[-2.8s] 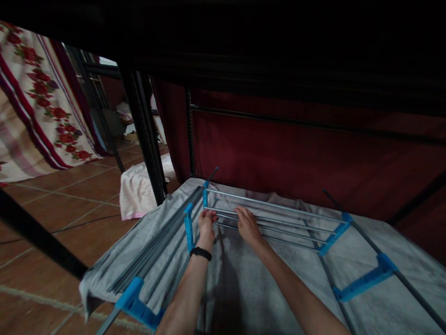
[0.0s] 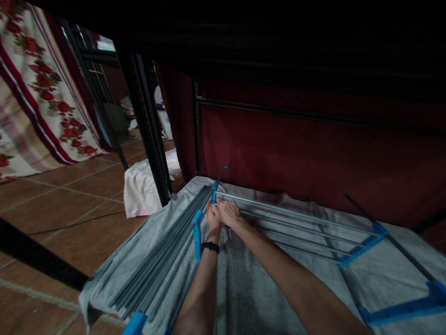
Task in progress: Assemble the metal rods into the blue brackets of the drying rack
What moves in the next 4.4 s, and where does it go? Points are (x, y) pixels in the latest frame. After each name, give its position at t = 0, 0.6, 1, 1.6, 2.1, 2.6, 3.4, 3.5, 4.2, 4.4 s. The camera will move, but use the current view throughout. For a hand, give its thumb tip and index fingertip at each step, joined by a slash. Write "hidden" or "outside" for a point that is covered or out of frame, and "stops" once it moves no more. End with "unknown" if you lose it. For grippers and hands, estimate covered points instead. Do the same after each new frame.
gray metal rod: (289, 224) (287, 222) (288, 222) (291, 224) (295, 225) (296, 227) (301, 226) stops
right hand: (214, 206)/(218, 205) (213, 206)/(217, 205) (213, 205)/(216, 205) (221, 207)/(219, 205) (222, 209)/(219, 202) (223, 209)/(220, 204) (239, 199)/(234, 195) (238, 199)/(233, 196) (228, 197)/(227, 195) (218, 196)/(222, 194)

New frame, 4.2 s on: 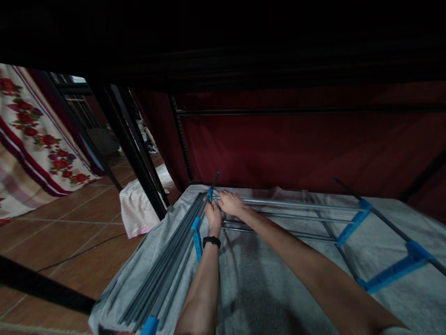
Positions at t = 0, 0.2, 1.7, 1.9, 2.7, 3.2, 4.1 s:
rack side frame with blue brackets: (197, 236) (195, 235) (197, 235) (197, 234) (198, 232) (198, 232) (206, 233)
right hand: (218, 201)/(218, 199) (209, 201)/(213, 198) (213, 200)/(214, 202) (218, 202)/(219, 199) (233, 202)/(234, 200) (238, 211)/(234, 203) (337, 252)/(344, 243)

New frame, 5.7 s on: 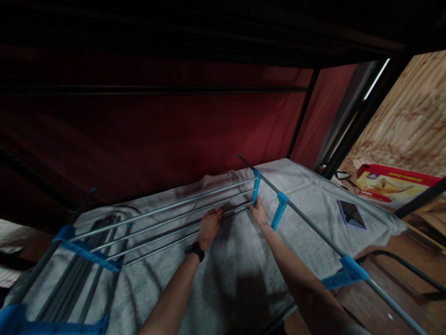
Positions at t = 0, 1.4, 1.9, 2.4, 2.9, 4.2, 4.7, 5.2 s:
rack side frame with blue brackets: (45, 324) (45, 324) (45, 324) (45, 324) outside outside outside outside
rack side frame with blue brackets: (279, 212) (280, 213) (279, 214) (279, 215) (278, 223) stops
gray metal rod: (188, 225) (185, 227) (185, 227) (184, 231) (181, 235) stops
gray metal rod: (191, 234) (191, 234) (191, 234) (191, 234) (188, 244) (194, 238) stops
left hand: (219, 218)/(223, 213) (218, 217)/(223, 212) (218, 216)/(222, 212) (213, 226)/(219, 215) (131, 281)/(123, 276) (125, 272)/(124, 273) stops
right hand: (251, 205)/(251, 197) (252, 203)/(250, 201) (251, 204)/(250, 202) (253, 208)/(254, 202) (222, 239)/(212, 231) (206, 235)/(201, 235) stops

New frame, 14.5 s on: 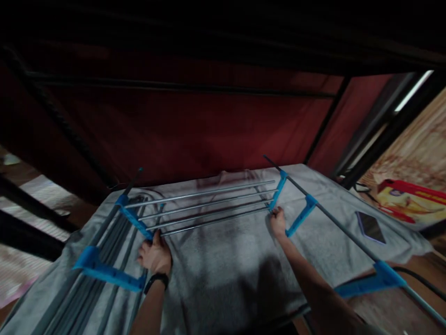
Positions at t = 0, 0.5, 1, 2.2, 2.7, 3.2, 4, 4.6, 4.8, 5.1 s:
left hand: (162, 237)/(157, 232) (163, 239)/(157, 232) (162, 240)/(156, 234) (164, 254)/(150, 246) (161, 254)/(147, 248) (194, 211)/(195, 196) (221, 191)/(223, 187) stops

